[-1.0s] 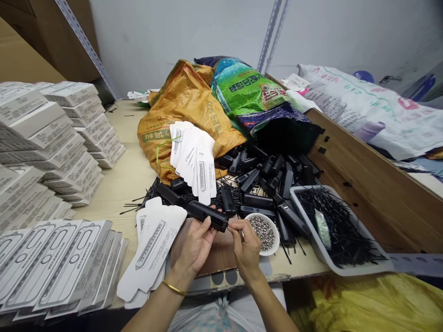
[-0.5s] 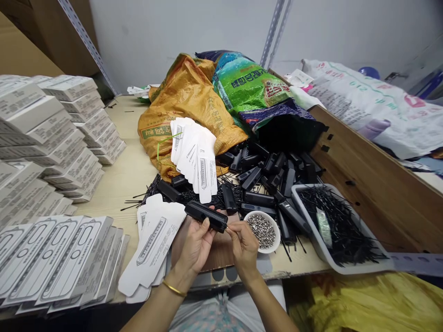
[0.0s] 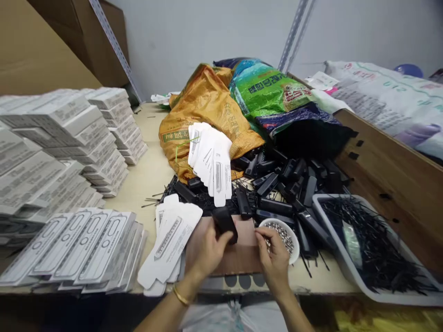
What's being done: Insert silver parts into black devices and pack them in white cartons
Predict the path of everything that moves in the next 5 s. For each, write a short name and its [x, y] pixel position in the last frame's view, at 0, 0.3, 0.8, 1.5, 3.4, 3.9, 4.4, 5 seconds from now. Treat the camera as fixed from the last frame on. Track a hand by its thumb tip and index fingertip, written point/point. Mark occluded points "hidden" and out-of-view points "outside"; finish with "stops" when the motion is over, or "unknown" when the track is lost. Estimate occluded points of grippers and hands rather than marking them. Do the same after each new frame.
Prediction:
black plastic device: [224, 224] [216, 215] [216, 226] [210, 224] stops
white printed carton: [170, 242] [170, 242] [170, 242] [170, 242] [170, 242] [170, 242] [170, 240] [171, 257]
left hand: [228, 229]/[224, 216] [218, 213]/[216, 201] [224, 227]/[221, 213] [224, 215]/[217, 199] [269, 252]/[265, 237] [235, 250]/[236, 240] [180, 240]/[169, 223] [182, 244]/[192, 234]
right hand: [259, 233]/[255, 231] [260, 227]/[258, 226] [253, 227]/[250, 230] [237, 213]/[245, 200] unknown

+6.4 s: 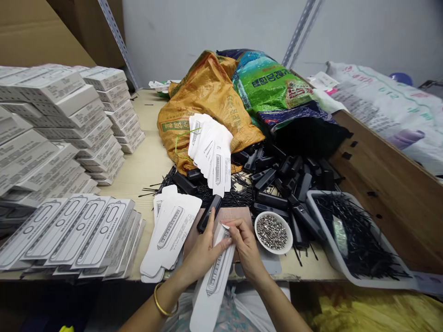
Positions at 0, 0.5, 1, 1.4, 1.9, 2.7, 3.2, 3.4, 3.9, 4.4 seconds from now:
black plastic device: [209, 213] [209, 213] [213, 216] [242, 213] [213, 216] [222, 216] hidden hidden hidden hidden
white printed carton: [215, 274] [222, 274] [178, 215] [217, 228] [213, 218] [223, 219] [215, 226] [219, 227] [219, 227] [222, 231]
right hand: [232, 224]/[227, 227] [241, 225]/[237, 221] [210, 224]/[203, 223] [243, 196]/[251, 189] [232, 197]/[228, 201] [237, 211]/[234, 206] [222, 225]/[220, 217] [227, 215]/[224, 209] [228, 221]/[225, 209] [220, 232]/[224, 210]

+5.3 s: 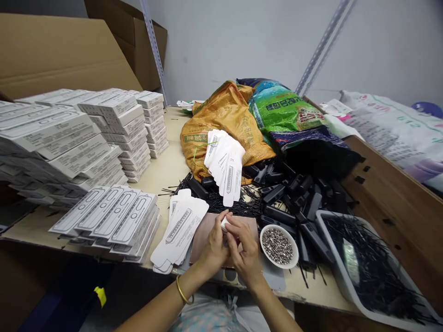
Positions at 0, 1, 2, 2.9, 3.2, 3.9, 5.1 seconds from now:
black plastic device: [280, 215] [280, 215] [270, 200] [222, 220] [224, 220] [233, 225] hidden
white printed carton: [226, 231] [77, 202] hidden [124, 185] stops
white printed carton: [179, 230] [179, 230] [179, 230] [179, 230] [179, 230] [179, 230] [212, 243]
small silver part: hidden hidden [281, 228] [239, 231] [241, 229] hidden hidden
left hand: [232, 233]/[226, 213] [97, 197]/[93, 188] [259, 202]/[270, 198] [213, 211]/[216, 207] [215, 211]/[219, 207] [240, 227]/[237, 217] [222, 224]/[218, 210]
right hand: [230, 235]/[223, 227] [271, 240]/[267, 237] [285, 230]/[282, 231] [244, 234]/[241, 234] [246, 232]/[242, 232] [268, 233]/[266, 233] [230, 209]/[230, 209]

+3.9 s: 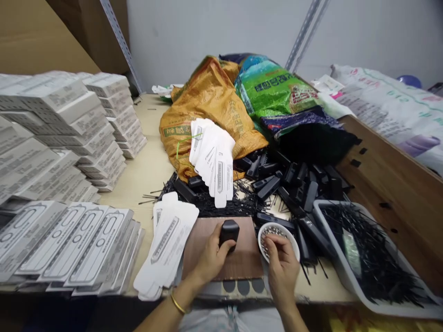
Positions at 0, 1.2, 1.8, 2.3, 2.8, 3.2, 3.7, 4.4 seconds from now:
black plastic device: [228, 235] hidden hidden hidden [242, 230] [259, 235] [217, 244] [230, 230]
white printed carton: [166, 244] [204, 261] [214, 269] [224, 263] [218, 247] [214, 238] [217, 247] [230, 235]
left hand: [236, 237]/[232, 224] [215, 237]/[209, 216] [222, 240]/[207, 211] [214, 248]/[207, 218] unknown
right hand: [268, 238]/[266, 237] [223, 215]/[223, 215] [225, 218]/[226, 222] [237, 221]/[236, 220] [236, 250]/[234, 231] [263, 239]/[258, 228] [241, 201]/[238, 203] [253, 219]/[253, 215]

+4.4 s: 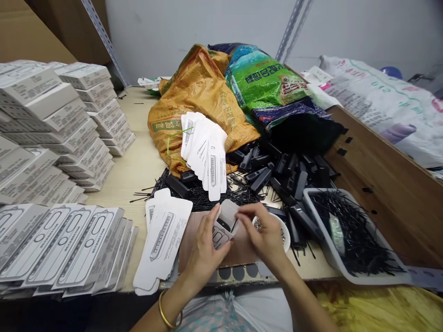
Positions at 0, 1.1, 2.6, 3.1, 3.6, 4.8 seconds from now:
black plastic device: [260, 181] [260, 181] [265, 176] [237, 192] [218, 218] [232, 218]
white printed carton: [222, 229] [221, 239] [52, 236] stops
small silver part: hidden hidden hidden [256, 225] [239, 222] hidden
left hand: [225, 237]/[219, 205] [228, 242]/[215, 215] [267, 190]/[265, 180] [245, 199]/[242, 182] [214, 209]/[216, 208] [238, 225]/[233, 212]
right hand: [244, 213]/[245, 209] [226, 241]/[224, 229] [265, 231]/[263, 233] [259, 227]/[257, 224] [242, 226]/[240, 224] [255, 219]/[254, 218]

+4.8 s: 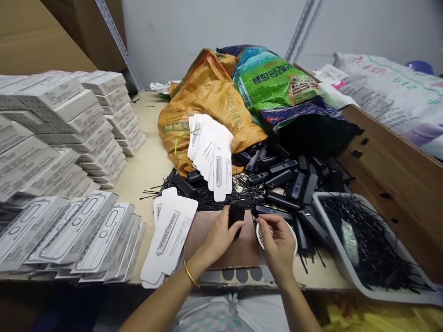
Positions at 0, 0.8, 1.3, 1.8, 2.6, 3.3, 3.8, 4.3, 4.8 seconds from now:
black plastic device: [236, 219] [217, 241] [217, 241] [217, 241] [217, 241] [227, 229] [208, 215] [219, 224] hidden
white printed carton: [168, 236] [184, 261] [210, 265] [208, 272] [206, 277] [197, 224] [207, 224] [220, 227] [218, 230]
thin black stick: hidden hidden hidden hidden hidden hidden [236, 193] [250, 197] hidden
left hand: [242, 227]/[237, 214] [191, 241]/[205, 240] [215, 233]/[206, 214] [217, 237]/[202, 210] [219, 239]/[201, 212] [203, 229]/[192, 208] [213, 233]/[204, 211] [224, 233]/[215, 203] [222, 239]/[218, 221]
right hand: [259, 221]/[258, 221] [203, 214]/[211, 217] [219, 217]/[218, 221] [219, 215]/[216, 220] [222, 230]/[213, 227] [231, 240]/[220, 237] [235, 198]/[233, 199] [251, 197]/[256, 185] [215, 215]/[220, 205]

